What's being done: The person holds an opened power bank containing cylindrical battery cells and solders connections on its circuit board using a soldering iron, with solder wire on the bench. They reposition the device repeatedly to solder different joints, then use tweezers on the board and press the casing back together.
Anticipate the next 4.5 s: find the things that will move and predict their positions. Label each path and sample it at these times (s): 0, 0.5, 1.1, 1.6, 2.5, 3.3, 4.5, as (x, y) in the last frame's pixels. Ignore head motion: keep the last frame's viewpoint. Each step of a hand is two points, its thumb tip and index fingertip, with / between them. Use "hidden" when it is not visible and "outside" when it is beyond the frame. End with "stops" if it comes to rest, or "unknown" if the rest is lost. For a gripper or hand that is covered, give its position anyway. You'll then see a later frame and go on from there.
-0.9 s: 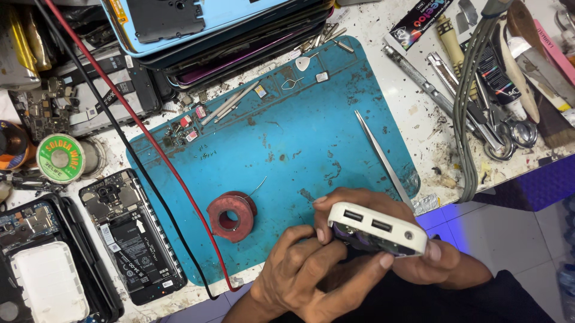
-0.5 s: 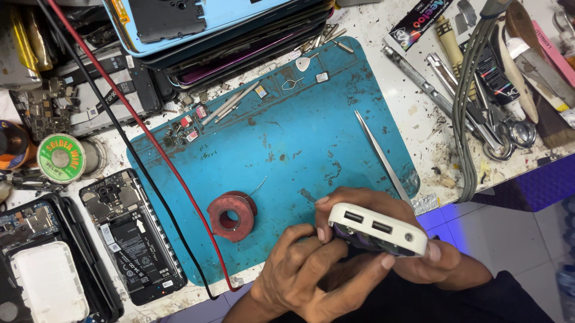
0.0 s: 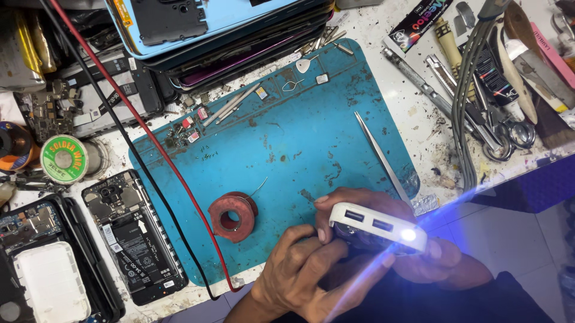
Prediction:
opened white power bank with purple cells: (376, 232) (372, 232) (372, 230) (375, 233) (373, 231) (371, 225) (335, 217)
left hand: (361, 254)/(391, 259) (361, 253)/(389, 260) (367, 254)/(387, 257) (359, 260)/(386, 263) (365, 254)/(388, 256) (363, 247)/(385, 249) (339, 228)/(307, 165)
right hand: (453, 243)/(324, 207) (423, 242)/(321, 208) (427, 243)/(323, 206) (406, 240)/(324, 206) (431, 244)/(323, 205) (429, 242)/(324, 199) (320, 255)/(341, 172)

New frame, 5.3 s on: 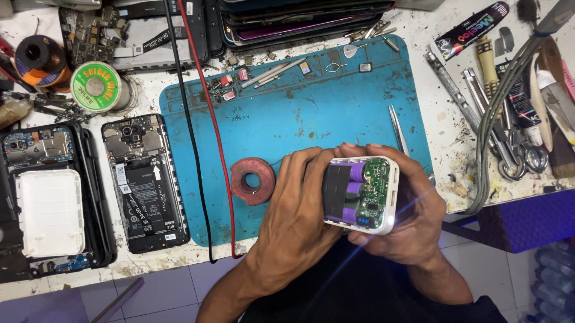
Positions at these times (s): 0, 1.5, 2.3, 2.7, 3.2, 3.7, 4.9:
opened white power bank with purple cells: (358, 194) (379, 177) (377, 195) (392, 261) (356, 190) (349, 181) (333, 153)
left hand: (349, 215)/(334, 151) (355, 213)/(347, 166) (349, 233)/(345, 200) (343, 245)/(336, 200) (357, 226)/(336, 154) (345, 212)/(331, 150) (368, 220)/(379, 182)
right hand: (351, 235)/(375, 145) (392, 180)/(387, 128) (379, 192)/(366, 168) (372, 285)/(393, 217) (364, 227)/(394, 149) (381, 200)/(425, 143) (510, 70)/(518, 62)

